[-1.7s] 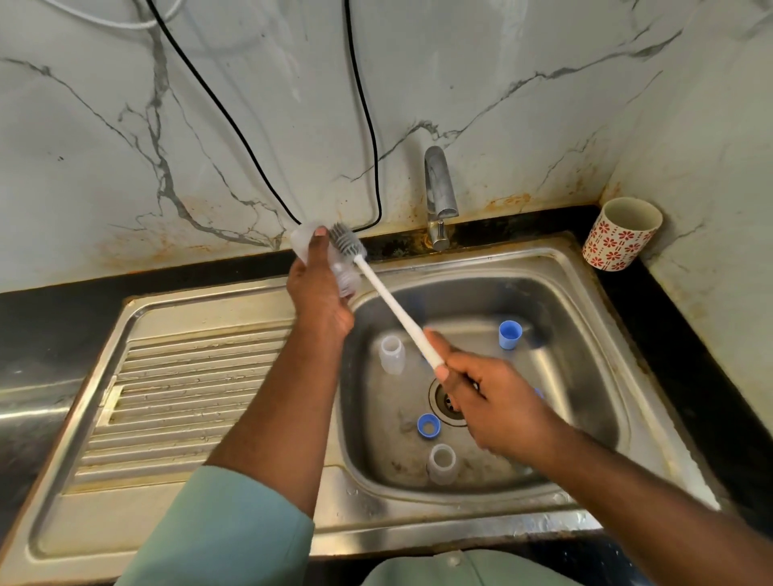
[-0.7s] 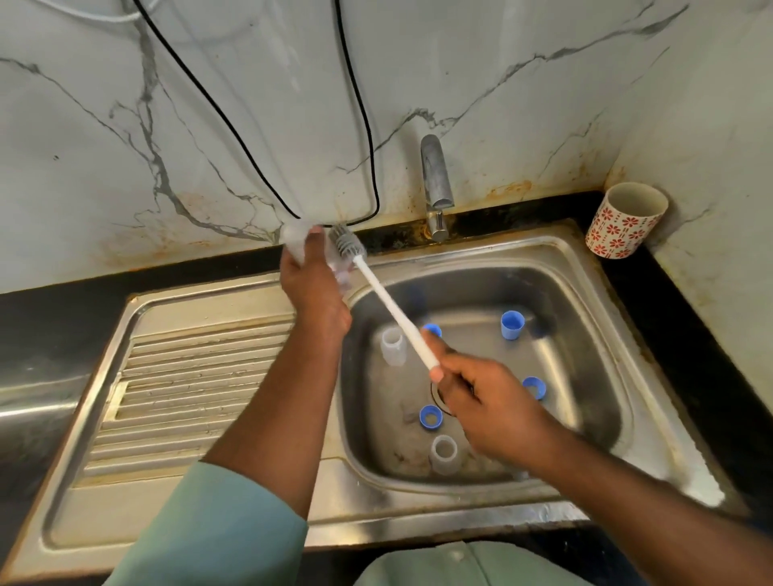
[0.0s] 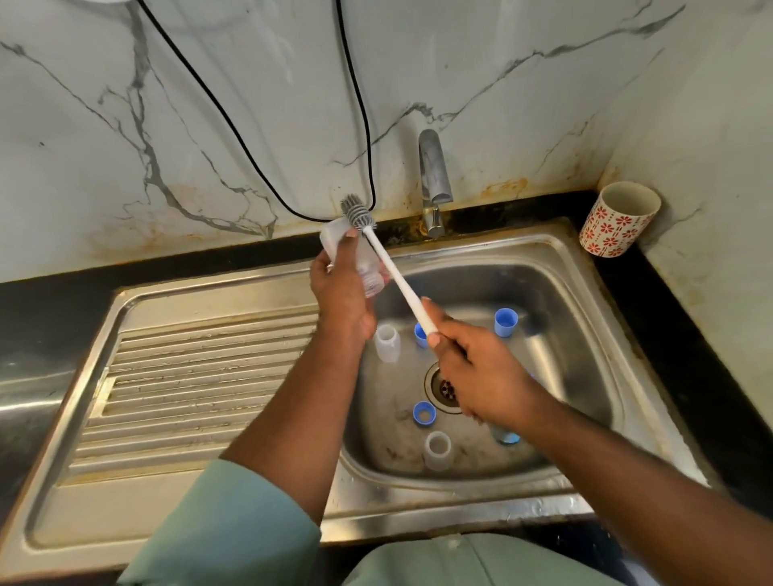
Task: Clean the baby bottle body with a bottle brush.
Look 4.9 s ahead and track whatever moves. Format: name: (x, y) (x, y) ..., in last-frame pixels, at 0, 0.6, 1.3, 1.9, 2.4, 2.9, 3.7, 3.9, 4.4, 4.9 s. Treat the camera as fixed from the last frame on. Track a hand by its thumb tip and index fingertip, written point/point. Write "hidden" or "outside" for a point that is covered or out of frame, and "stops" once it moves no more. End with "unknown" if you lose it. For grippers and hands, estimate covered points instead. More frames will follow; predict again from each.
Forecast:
white and grey bottle brush: (413, 301) (412, 297) (410, 317) (394, 323) (385, 319) (389, 314) (396, 344) (394, 326) (386, 346) (396, 336)
translucent baby bottle: (360, 256) (360, 254) (329, 243) (310, 246) (313, 253) (338, 266) (313, 266) (327, 268) (313, 273) (327, 268)
left hand: (357, 235)/(343, 246) (365, 227)/(338, 242) (322, 206)/(324, 220) (306, 215)/(297, 231) (299, 218)/(304, 238) (318, 237)/(328, 252) (292, 239)/(313, 262) (302, 231)/(318, 260) (291, 239)/(308, 260) (317, 232)/(321, 255)
right hand: (433, 332)/(418, 295) (432, 329)/(417, 292) (428, 346)/(406, 307) (413, 354)/(388, 319) (405, 343)/(385, 308) (408, 340)/(393, 305) (412, 366)/(394, 337) (414, 347)/(398, 316) (405, 362)/(387, 332) (413, 354)/(396, 328)

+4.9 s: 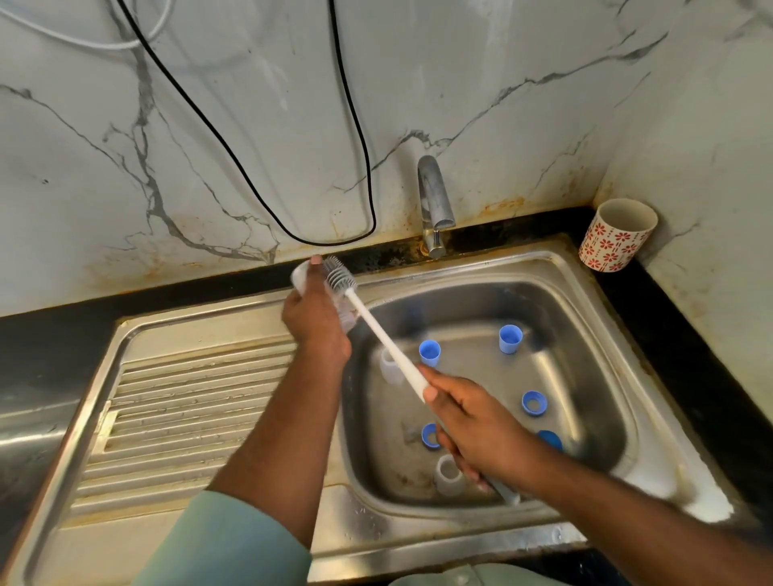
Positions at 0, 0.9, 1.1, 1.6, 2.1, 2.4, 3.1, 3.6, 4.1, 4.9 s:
white and grey bottle brush: (405, 364) (411, 373) (409, 358) (396, 342) (424, 378) (436, 374) (488, 359) (552, 364) (550, 365) (510, 365)
translucent baby bottle: (331, 295) (327, 296) (332, 290) (344, 299) (335, 296) (338, 293) (443, 313) (470, 339) (489, 346) (479, 345)
translucent baby bottle: (390, 366) (390, 366) (390, 366) (390, 366) (390, 366) (390, 366) (390, 366) (390, 366) (390, 366) (388, 346)
left hand: (321, 260)/(324, 282) (304, 261)/(326, 271) (315, 248)/(330, 272) (312, 266)/(340, 277) (311, 267)/(335, 276) (311, 268)/(334, 279) (436, 277)/(438, 300) (489, 336)/(464, 331) (476, 347)/(492, 322) (410, 369)/(397, 340)
right hand: (423, 382)/(404, 355) (428, 391)/(406, 366) (428, 376)/(409, 349) (417, 362)/(400, 337) (441, 392)/(421, 365) (452, 390)/(433, 370) (505, 374)/(491, 349) (562, 386)/(554, 361) (561, 385)/(554, 365) (519, 382)/(511, 362)

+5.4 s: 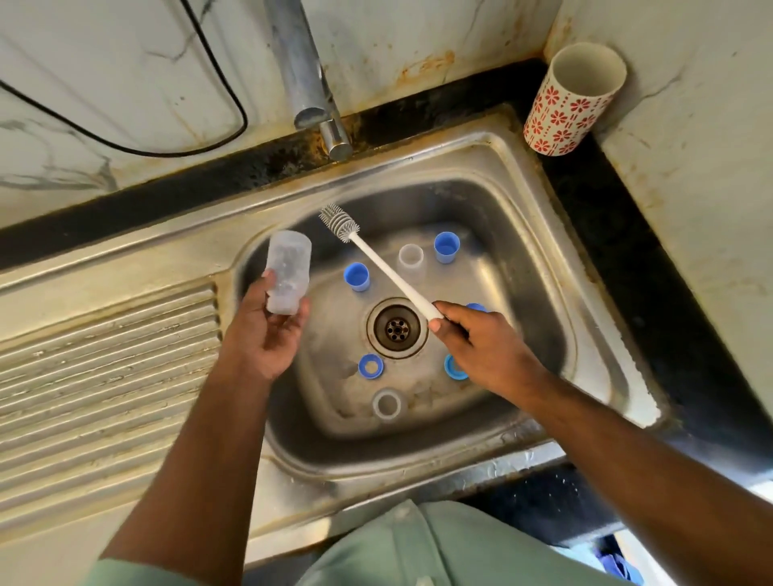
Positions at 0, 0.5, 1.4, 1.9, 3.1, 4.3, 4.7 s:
white and grey bottle brush: (417, 298) (414, 343) (366, 311) (329, 331) (363, 336) (352, 339) (333, 335)
translucent baby bottle: (287, 272) (184, 259) (190, 273) (181, 271) (168, 273) (175, 293) (147, 255)
left hand: (279, 272)/(285, 277) (207, 249)/(217, 238) (112, 232)/(213, 239) (123, 231)/(155, 273) (110, 230)/(146, 249) (128, 241)/(150, 285) (75, 193)/(141, 208)
right hand: (434, 319)/(427, 315) (448, 372)/(431, 333) (405, 320)/(386, 283) (362, 335)/(364, 335) (399, 352)/(416, 368) (391, 368)/(413, 351) (358, 376)/(395, 378)

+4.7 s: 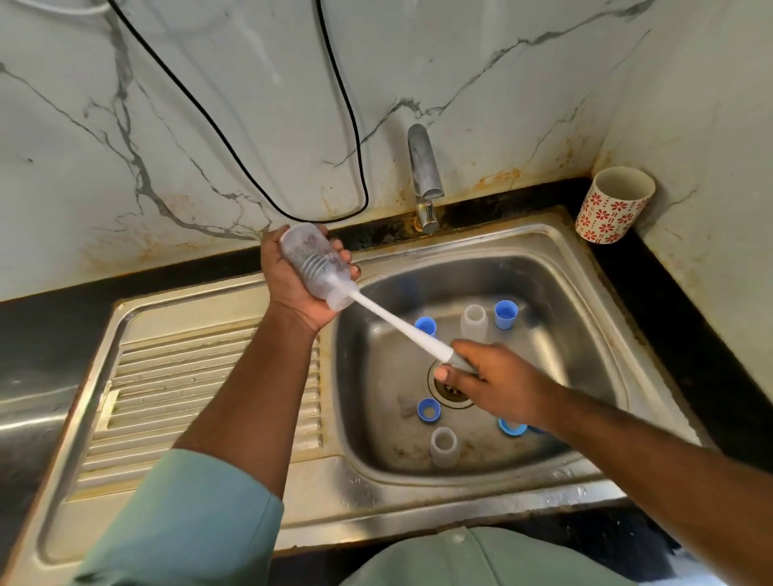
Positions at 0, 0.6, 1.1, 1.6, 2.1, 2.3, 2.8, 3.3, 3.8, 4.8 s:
white and grey bottle brush: (422, 340) (426, 329) (443, 318) (445, 315) (440, 308) (432, 275) (431, 287) (431, 314) (423, 329) (431, 332)
translucent baby bottle: (319, 265) (337, 247) (342, 270) (341, 264) (335, 245) (316, 250) (316, 246) (327, 251) (324, 244) (337, 263)
left hand: (292, 225)/(325, 236) (311, 210)/(341, 224) (316, 246)/(334, 248) (311, 232)/(335, 238) (307, 220)/(323, 227) (275, 227)/(312, 229) (289, 222)/(313, 228) (295, 226)/(331, 231) (283, 209)/(335, 215) (313, 222)/(334, 239)
right hand: (437, 371)/(464, 382) (439, 363)/(461, 374) (458, 336)/(477, 346) (462, 334)/(485, 343) (451, 322)/(471, 337) (449, 286)/(471, 284) (445, 310)/(464, 313) (445, 330)/(469, 358) (442, 341)/(462, 373) (455, 338)/(473, 370)

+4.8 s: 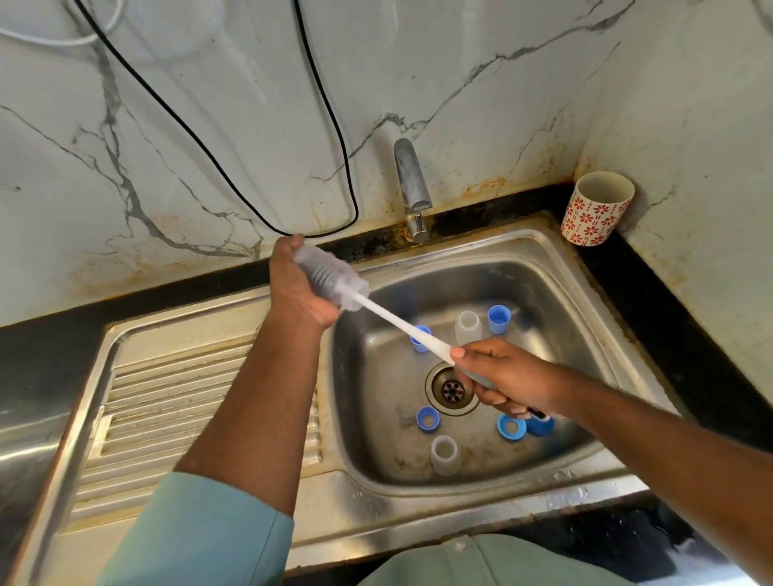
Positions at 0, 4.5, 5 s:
white and grey bottle brush: (426, 341) (471, 376) (483, 372)
right hand: (450, 345)/(469, 376) (479, 391)/(495, 405) (501, 382)/(517, 408)

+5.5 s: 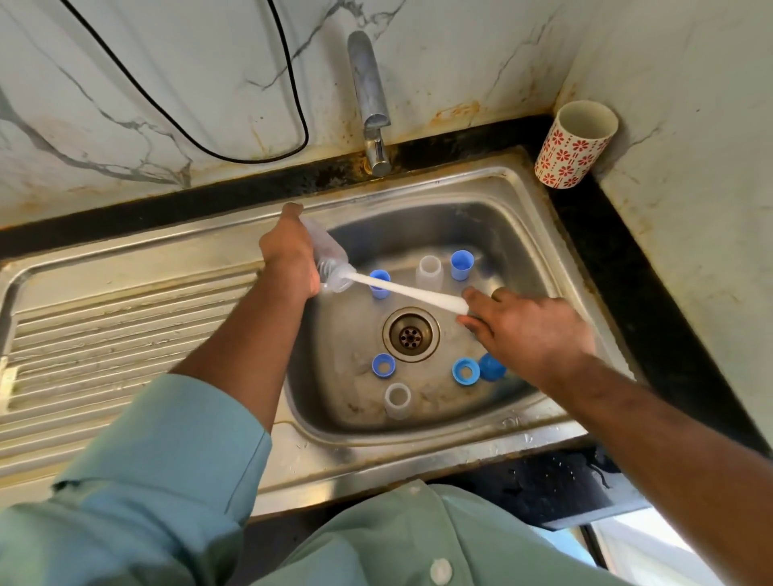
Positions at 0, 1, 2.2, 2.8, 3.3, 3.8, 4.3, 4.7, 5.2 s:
white and grey bottle brush: (436, 298) (428, 285) (428, 282) (439, 263) (430, 266) (425, 281) (411, 286) (410, 294) (453, 292)
translucent baby bottle: (325, 253) (288, 213) (278, 210) (276, 197) (277, 183) (266, 180) (267, 197) (274, 201) (259, 200)
left hand: (301, 208)/(299, 227) (260, 163)/(260, 195) (255, 177)/(278, 202) (249, 157)/(254, 185) (255, 136)/(242, 151) (245, 132)/(236, 153) (235, 143)/(240, 170) (253, 158)/(242, 171) (229, 151)/(211, 172)
right hand: (464, 315)/(470, 289) (457, 297)/(470, 296) (444, 310)/(465, 298) (463, 284)/(478, 284) (455, 279)/(470, 303) (451, 286)/(459, 314) (440, 295)/(447, 323) (435, 302)/(450, 332) (466, 316)/(454, 329)

